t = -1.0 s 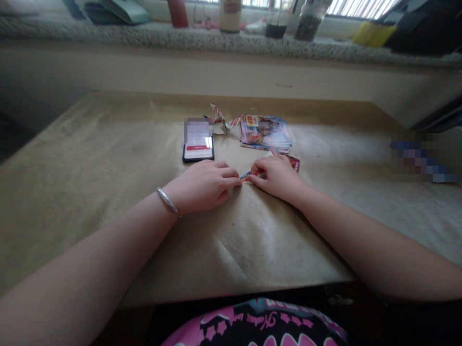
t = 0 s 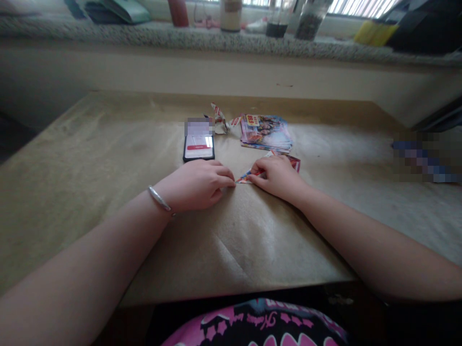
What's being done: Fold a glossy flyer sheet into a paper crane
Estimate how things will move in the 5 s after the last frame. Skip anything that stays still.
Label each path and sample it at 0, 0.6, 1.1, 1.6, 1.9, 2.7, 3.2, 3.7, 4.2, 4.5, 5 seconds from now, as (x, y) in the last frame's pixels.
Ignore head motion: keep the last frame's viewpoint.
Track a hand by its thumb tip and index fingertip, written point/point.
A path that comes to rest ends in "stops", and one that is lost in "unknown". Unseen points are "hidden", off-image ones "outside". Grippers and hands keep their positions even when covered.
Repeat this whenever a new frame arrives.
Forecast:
glossy flyer sheet: (256, 171) (253, 170) (247, 172) (251, 164) stops
left hand: (221, 188)/(236, 189) (227, 186)/(240, 183) (230, 188)/(242, 183) (228, 187)/(238, 187) (228, 187)/(239, 186) (230, 188)/(242, 184) (231, 187)/(237, 187) (229, 187)/(242, 184) (230, 187)/(242, 184) (230, 187)/(243, 185) (232, 190)/(246, 182)
right hand: (249, 177)/(254, 179) (245, 174)/(249, 177) (249, 181)/(247, 181) (246, 182)/(241, 185) (248, 183)/(239, 185) (257, 181)/(247, 182) (250, 182)/(244, 183) (260, 180)/(250, 182) (263, 181)/(254, 183) (266, 180)/(257, 184) (267, 178)/(259, 183)

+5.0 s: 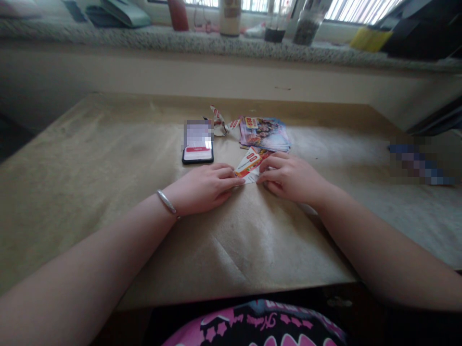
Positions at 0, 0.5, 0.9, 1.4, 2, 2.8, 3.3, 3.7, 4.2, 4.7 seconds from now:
left hand: (232, 192)/(246, 184) (233, 195)/(245, 185) (233, 194)/(245, 187) (233, 194)/(242, 190) (228, 191)/(233, 193) (224, 192)/(227, 197) (226, 192)/(228, 198) (228, 188)/(230, 190) (230, 191)/(240, 180) (230, 192)/(241, 182)
right hand: (266, 181)/(259, 185) (276, 179)/(267, 183) (279, 178)/(270, 182) (283, 177)/(275, 182) (289, 177)/(280, 181) (293, 175)/(286, 180) (273, 168)/(277, 166) (269, 174)/(268, 166) (267, 173)/(261, 167) (271, 167)/(276, 180)

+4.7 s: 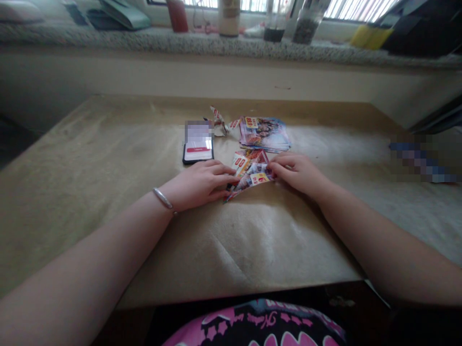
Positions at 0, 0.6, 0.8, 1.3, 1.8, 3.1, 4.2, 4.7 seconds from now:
left hand: (230, 191)/(241, 182) (232, 191)/(248, 184) (231, 190)/(245, 182) (234, 192)/(241, 174) (233, 200)/(245, 184) (221, 183)/(224, 180) (220, 170)/(217, 167) (212, 172)/(215, 170)
right hand: (270, 166)/(276, 179) (262, 191)/(255, 174) (262, 190)/(253, 172) (266, 187)/(252, 179) (258, 179)/(248, 170) (262, 199)/(255, 188) (258, 176)/(268, 175) (266, 178)/(270, 176)

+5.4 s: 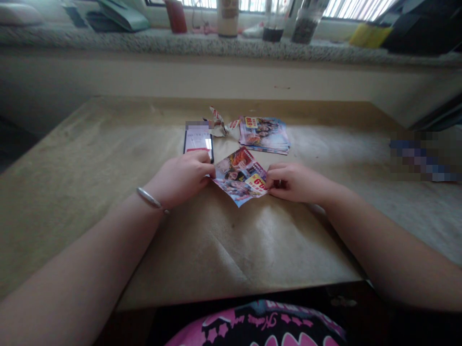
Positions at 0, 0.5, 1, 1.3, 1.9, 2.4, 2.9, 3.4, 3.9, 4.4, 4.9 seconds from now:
glossy flyer sheet: (241, 177) (239, 176) (238, 172) (238, 173) (239, 164) (236, 166) (235, 166) (233, 165) (233, 165) (235, 163) (235, 162)
left hand: (210, 178)/(211, 180) (218, 180)/(221, 178) (229, 194)/(235, 188) (226, 192)/(233, 190) (240, 194)/(231, 191) (231, 177)/(222, 187) (226, 176)/(218, 181) (224, 175)/(218, 176) (221, 189)/(215, 184) (224, 186)/(230, 178) (224, 184)/(227, 179)
right hand: (270, 191)/(272, 194) (265, 192)/(261, 189) (264, 188)/(257, 188) (263, 185)/(260, 189) (259, 180)/(258, 185) (257, 182)/(253, 181) (255, 183)/(249, 182) (253, 181)/(245, 180) (254, 182)/(244, 181) (255, 181)/(246, 179) (256, 179)/(247, 179)

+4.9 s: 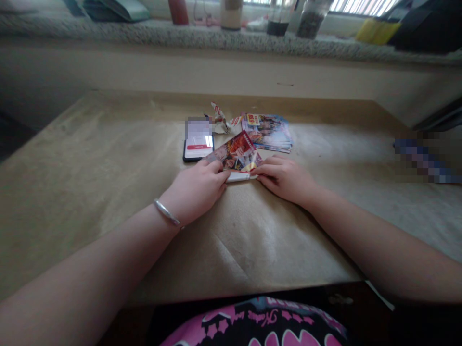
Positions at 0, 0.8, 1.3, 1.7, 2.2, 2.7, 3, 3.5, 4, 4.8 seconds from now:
left hand: (226, 182)/(229, 177) (227, 182)/(228, 177) (228, 182)/(234, 174) (228, 182)/(234, 175) (229, 183)/(231, 178) (229, 183)/(231, 178) (229, 183)/(232, 178) (238, 186)/(242, 175) (238, 185)/(243, 175) (243, 189)/(248, 176)

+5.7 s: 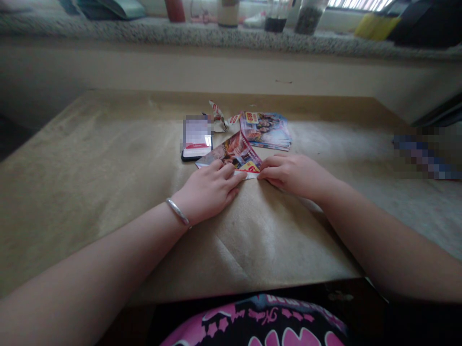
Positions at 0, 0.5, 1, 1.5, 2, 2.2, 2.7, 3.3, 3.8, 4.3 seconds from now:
left hand: (241, 189)/(246, 175) (240, 189)/(245, 175) (241, 189)/(245, 175) (240, 189)/(246, 175) (240, 189)/(245, 175) (240, 189)/(245, 175) (241, 189)/(245, 175) (238, 189)/(248, 178) (237, 189)/(247, 180) (231, 189)/(241, 183)
right hand: (266, 177)/(260, 181) (279, 173)/(266, 180) (288, 170)/(278, 181) (278, 172)/(268, 179) (271, 177)/(259, 180) (269, 177)/(257, 181) (266, 178)/(253, 180) stops

